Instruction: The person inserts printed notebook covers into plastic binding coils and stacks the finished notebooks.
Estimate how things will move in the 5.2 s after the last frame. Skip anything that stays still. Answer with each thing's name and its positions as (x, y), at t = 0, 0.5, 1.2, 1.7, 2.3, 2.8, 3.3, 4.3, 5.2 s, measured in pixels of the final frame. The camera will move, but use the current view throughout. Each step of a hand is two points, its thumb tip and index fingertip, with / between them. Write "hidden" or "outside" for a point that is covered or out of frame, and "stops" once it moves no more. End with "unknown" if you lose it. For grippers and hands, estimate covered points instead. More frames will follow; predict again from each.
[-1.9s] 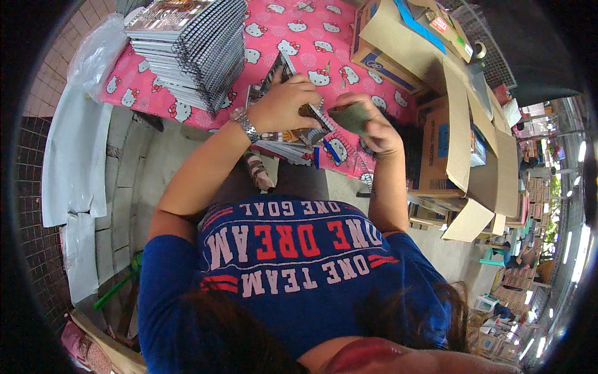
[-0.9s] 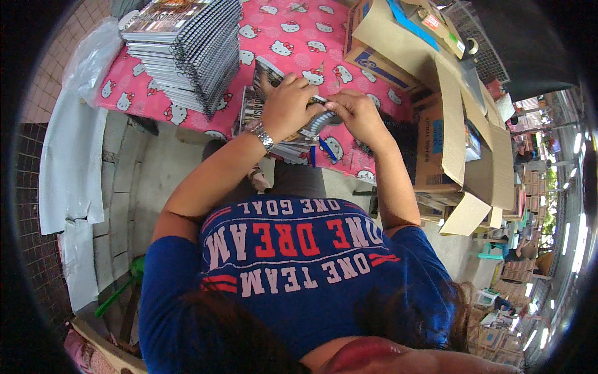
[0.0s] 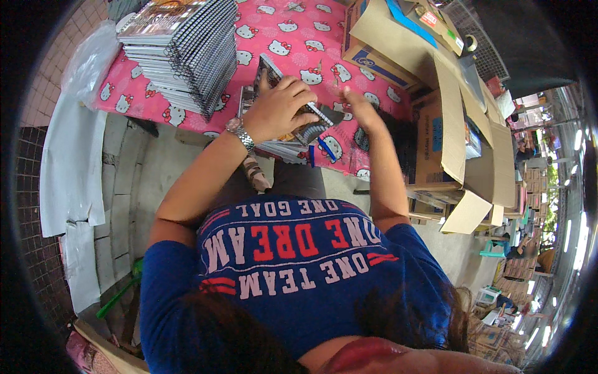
notebook with orange and gray printed cover: (301, 105) (298, 114) (303, 111) (302, 117) (298, 97) (299, 99) (301, 97) (299, 123) (296, 129)
dark green rubber pad: (361, 138) (352, 117) (345, 116) (339, 122) (339, 122) (339, 122) (339, 122) (329, 115) (342, 104)
blue-handled pliers: (319, 151) (319, 151) (319, 151) (319, 151) (341, 130) (333, 106) (369, 103) (330, 154) (330, 154)
black spiral binding coil: (320, 113) (323, 125) (328, 121) (332, 123) (336, 84) (336, 86) (337, 86) (323, 120) (333, 127)
left hand: (313, 117)/(310, 101) (312, 131)/(307, 110) (320, 131)/(315, 109) (322, 121)/(321, 111) (323, 89)/(315, 82) (323, 91)/(321, 85) (327, 92)/(324, 79) (311, 122)/(304, 100) (304, 115)/(301, 98)
right hand: (337, 96)/(334, 99) (362, 111)/(338, 102) (352, 117)/(335, 109) (329, 131)/(355, 117) (337, 135)/(347, 119) (332, 115)/(345, 97) (353, 101)/(360, 94) (335, 121)/(321, 109) (343, 102)/(319, 91)

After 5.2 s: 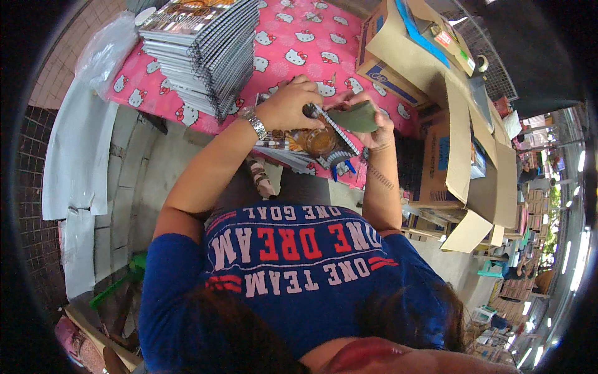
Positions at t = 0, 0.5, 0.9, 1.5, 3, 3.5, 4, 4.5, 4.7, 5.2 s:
notebook with orange and gray printed cover: (308, 138) (308, 129) (313, 131) (309, 135) (306, 96) (307, 96) (307, 95) (309, 97) (307, 73) (193, 1)
dark green rubber pad: (355, 117) (345, 107) (350, 109) (319, 106) (334, 117) stops
blue-handled pliers: (340, 167) (340, 167) (340, 167) (340, 167) (335, 160) (305, 121) (294, 116) (297, 130) (324, 133) (331, 159)
black spiral binding coil: (344, 138) (338, 121) (342, 118) (331, 124) (309, 75) (311, 76) (307, 77) (315, 77) (311, 49) (252, 7)
left hand: (317, 125)/(315, 108) (300, 107)/(295, 88) (311, 113)/(301, 96) (307, 117)/(298, 102) (289, 87)/(280, 86) (286, 90)/(278, 84) (274, 95)/(275, 84) (277, 97)/(281, 89) (270, 73)/(269, 65) outside
right hand: (357, 115)/(334, 103) (365, 99)/(334, 90) (368, 106)/(338, 93) (345, 106)/(326, 94) (331, 164)/(342, 150) (301, 132)/(312, 104) (291, 126)/(300, 97) (296, 121)/(287, 114) (317, 129)/(317, 113) (332, 155)/(339, 148)

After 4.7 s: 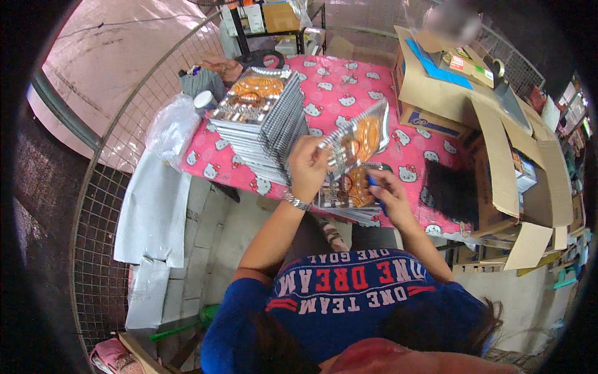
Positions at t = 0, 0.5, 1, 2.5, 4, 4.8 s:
notebook with orange and gray printed cover: (355, 142) (249, 89) (235, 80) (263, 100) (281, 95) (281, 95)
notebook with orange and gray printed cover: (348, 187) (348, 187) (348, 187) (348, 187) (367, 187) (377, 181)
blue-handled pliers: (377, 190) (393, 211) (404, 212) stops
black spiral binding coil: (353, 122) (298, 96) (242, 76) hidden hidden hidden
black spiral binding coil: hidden hidden hidden hidden (400, 202) (383, 185)
left hand: (326, 147)/(324, 141) (211, 90)/(204, 88) (244, 30)/(256, 23) (294, 82)/(285, 67) (352, 167)/(352, 158) (364, 165)/(356, 157)
right hand: (374, 187)/(371, 173) (395, 208)/(399, 200) (416, 192)/(421, 187) (438, 174)/(441, 175) (403, 196)/(401, 194) (374, 191)/(375, 185)

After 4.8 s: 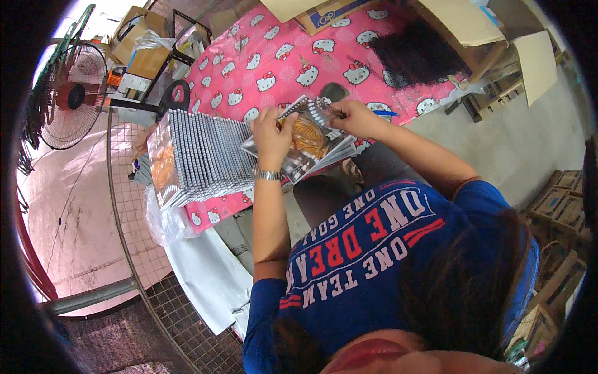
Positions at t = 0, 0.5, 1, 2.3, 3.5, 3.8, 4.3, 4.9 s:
dark green rubber pad: (334, 93) (334, 93) (334, 93) (353, 89) (309, 121) (309, 110) (294, 121) (283, 117)
black spiral binding coil: (333, 112) (318, 115) (325, 127) (326, 134) (319, 136) (330, 130) (320, 129) (316, 127)
left hand: (296, 116)/(285, 115) (306, 125)/(302, 118) (310, 135)/(306, 128) (312, 143)/(297, 135) (295, 143)/(280, 131) (302, 141)/(288, 132) (300, 141)/(283, 131) (275, 142)/(264, 132)
right hand: (329, 126)/(326, 118) (324, 126)/(313, 109) (337, 124)/(317, 122) (354, 107)/(359, 89) (317, 131)/(297, 124) (311, 122)/(294, 115) (302, 127)/(291, 125) (281, 118)/(267, 119)

